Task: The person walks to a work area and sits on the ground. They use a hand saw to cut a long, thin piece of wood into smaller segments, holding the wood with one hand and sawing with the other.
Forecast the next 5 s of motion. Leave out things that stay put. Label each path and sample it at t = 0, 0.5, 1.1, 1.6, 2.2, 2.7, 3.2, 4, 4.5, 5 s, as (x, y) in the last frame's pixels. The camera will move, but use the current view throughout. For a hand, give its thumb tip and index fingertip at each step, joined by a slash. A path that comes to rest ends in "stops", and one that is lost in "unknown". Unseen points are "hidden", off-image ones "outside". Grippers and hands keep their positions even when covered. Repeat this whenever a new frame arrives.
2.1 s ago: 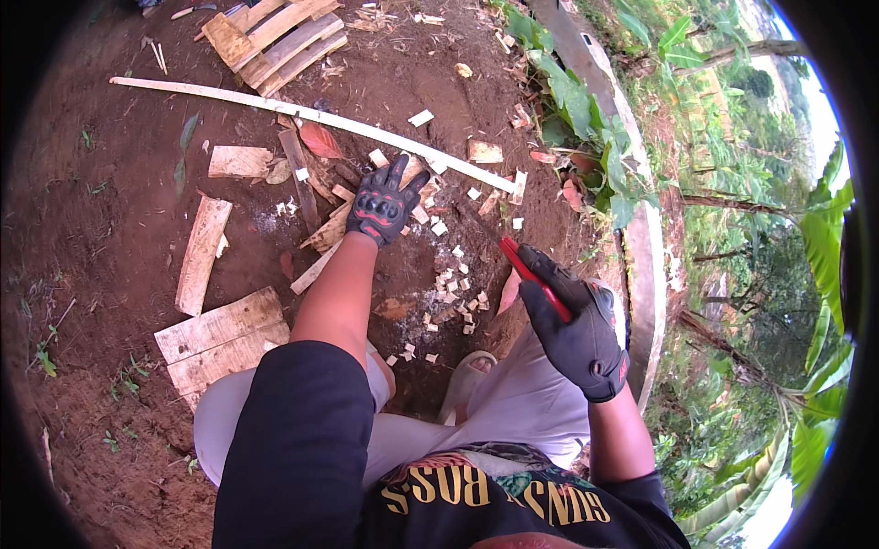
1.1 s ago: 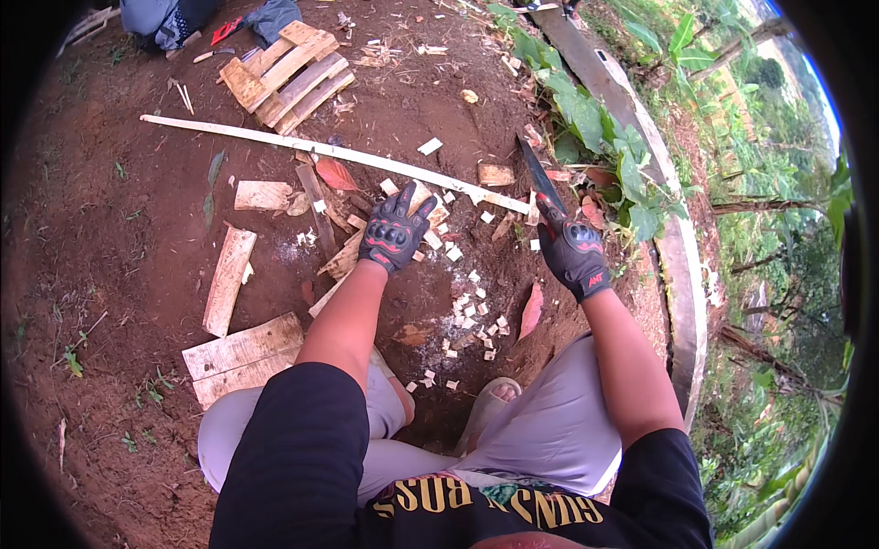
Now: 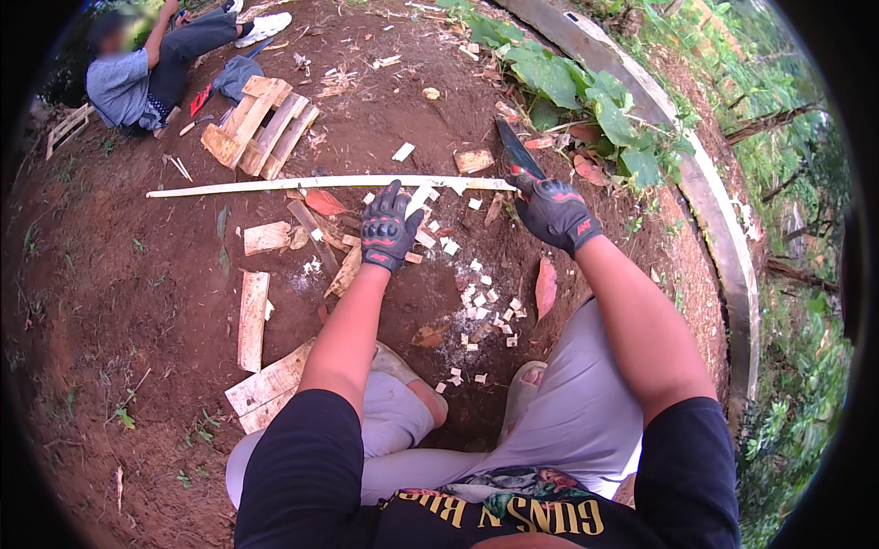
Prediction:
hand saw with red handle: (522, 161) (524, 159) (528, 157) (446, 217) (455, 227) (460, 220) (450, 221) (468, 248) (441, 238) (440, 231)
short thin wood strip: (387, 240) (383, 245) (377, 260) (375, 259) (378, 259) (381, 259) (381, 263) (381, 255) stops
left hand: (418, 214)/(403, 196) (421, 224)/(400, 192) (417, 247)/(414, 209) (420, 239)/(419, 201) unknown
right hand: (520, 199)/(509, 178) (516, 198)/(508, 174) (558, 216)/(564, 176) (479, 259)/(476, 224) (496, 269)/(491, 235) (496, 258)/(498, 231) (484, 253)/(481, 224) (504, 301)/(502, 267) (471, 284)/(469, 248) (464, 275)/(458, 241)

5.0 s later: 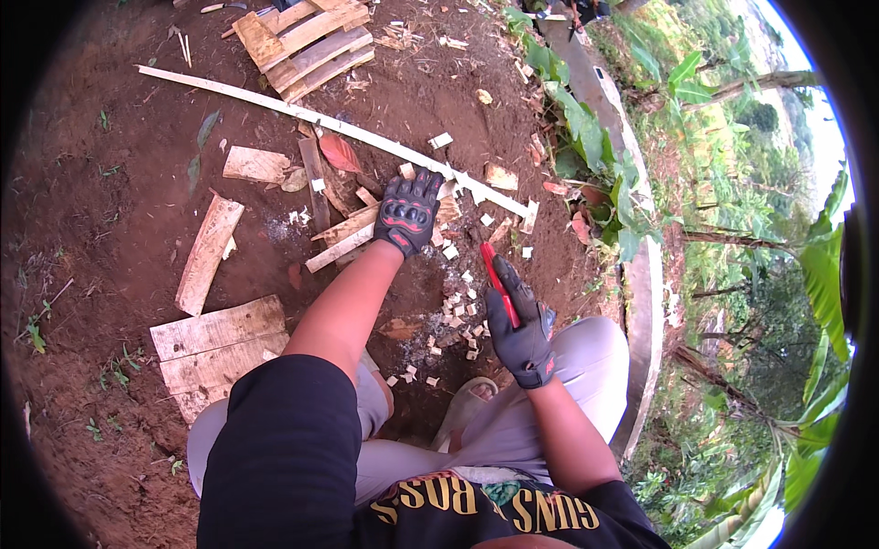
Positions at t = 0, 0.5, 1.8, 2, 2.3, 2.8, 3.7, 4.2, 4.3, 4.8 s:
hand saw with red handle: (485, 247) (520, 266) (523, 280) (522, 272) (515, 265) (514, 256) (445, 237) (468, 211) (472, 225) (482, 233)
short thin wood strip: (380, 228) (380, 233) (387, 220) (391, 217) (392, 216) (399, 216) (333, 210) (341, 210) (340, 206) (342, 199)
left hand: (435, 204)/(436, 175) (438, 204)/(435, 177) (446, 210)/(452, 185) (449, 211)/(454, 187) (454, 218)/(460, 193) (457, 212)/(461, 185) (399, 195)/(386, 152) (407, 197)/(397, 156) (404, 202)/(401, 162) (401, 188)/(389, 166)
right hand: (492, 297)/(499, 264) (552, 322)/(553, 290) (546, 339)/(552, 305) (541, 328)/(547, 296) (529, 312)/(535, 283) (525, 306)/(531, 279) (455, 283)/(464, 248) (499, 250)/(500, 221) (504, 271)/(504, 240) (514, 265)/(513, 240)

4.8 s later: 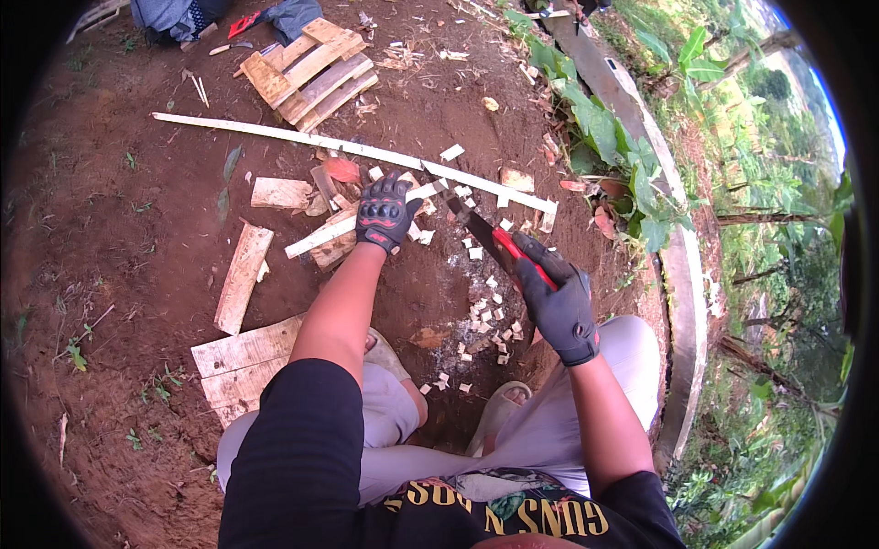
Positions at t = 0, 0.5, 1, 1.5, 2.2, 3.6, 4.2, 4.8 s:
hand saw with red handle: (489, 236) (495, 260) (485, 258) (466, 228) (440, 198) (485, 281) (486, 270) (486, 265)
short thin wood strip: (364, 218) (359, 207) (359, 229) (359, 227) (355, 229) stops
left hand: (419, 202)/(405, 183) (402, 183)/(392, 176) (405, 224)/(410, 200) (409, 230)/(418, 193) (406, 227)/(421, 191) (407, 225)/(419, 192) (414, 201)/(409, 186) (413, 204)/(408, 191)
right hand: (522, 264)/(521, 240) (530, 326)/(531, 291) (520, 309)/(520, 284) (495, 281)/(496, 253) (466, 238)/(468, 216) (519, 343)/(518, 317) (520, 329)/(522, 302) (527, 312)/(527, 286)

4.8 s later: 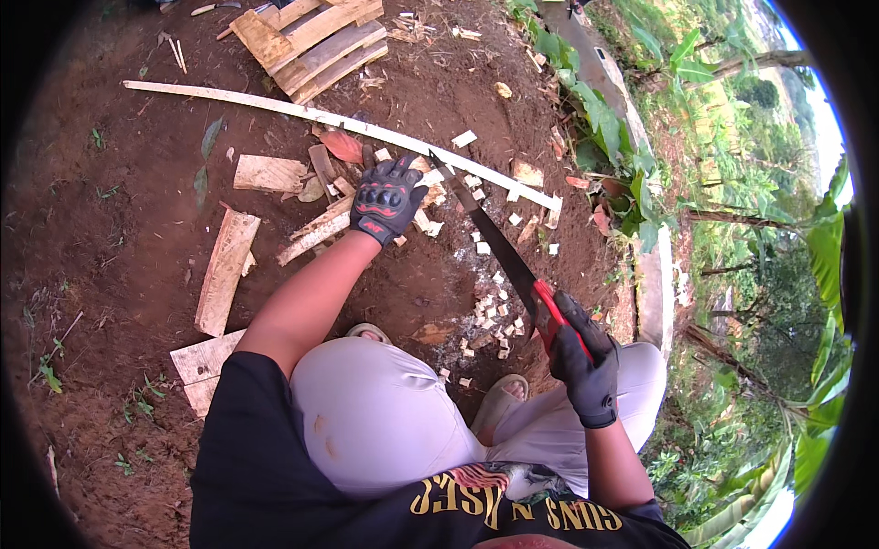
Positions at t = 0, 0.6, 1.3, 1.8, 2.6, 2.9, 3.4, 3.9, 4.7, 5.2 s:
hand saw with red handle: (519, 272) (531, 306) (542, 296) (537, 293) (508, 239) (516, 264) (517, 254) (513, 245) (506, 253) (505, 240)
short thin wood strip: (354, 221) (361, 216) (375, 206) (376, 209) (372, 222) (369, 223) (370, 222) (371, 224) (376, 218) (376, 213)
left hand: (422, 190)/(416, 176) (422, 187)/(417, 172) (433, 184)/(419, 157) (414, 212)/(410, 162) (415, 213)/(430, 173) (415, 215)/(430, 176) (418, 214)/(432, 175) (416, 208)/(435, 174) (429, 216)/(440, 183) (430, 193)/(426, 160)
right hand: (562, 324)/(559, 296) (572, 366)/(571, 340) (563, 354)/(566, 329) (562, 352)/(566, 325) (542, 281)/(541, 251) (557, 316)/(555, 286) (556, 306)/(552, 277) (553, 286)/(549, 260) (540, 299)/(536, 270) (529, 288)/(532, 253)

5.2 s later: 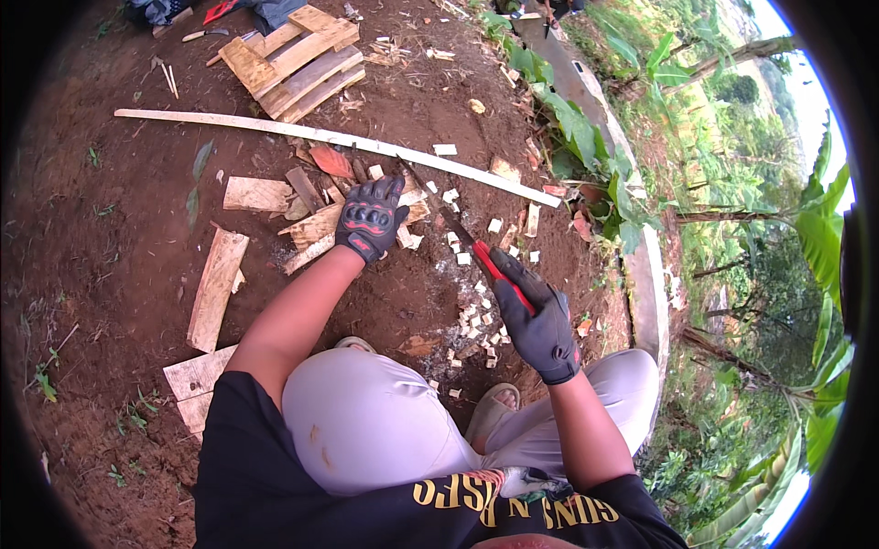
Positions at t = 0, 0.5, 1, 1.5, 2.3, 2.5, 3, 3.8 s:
hand saw with red handle: (472, 243) (482, 248) (487, 254) (477, 263) (489, 270) (503, 294) (492, 287) (508, 284)
left hand: (405, 210)/(400, 179) (405, 209)/(405, 180) (402, 211)/(404, 181) (403, 216)/(410, 198) stops
right hand: (499, 287)/(500, 254) (518, 281)/(515, 255) (522, 295)/(519, 268) (504, 308)/(502, 281) (520, 323)/(519, 292) (532, 348)/(529, 317) (524, 350)/(521, 318) (543, 342)/(543, 312)

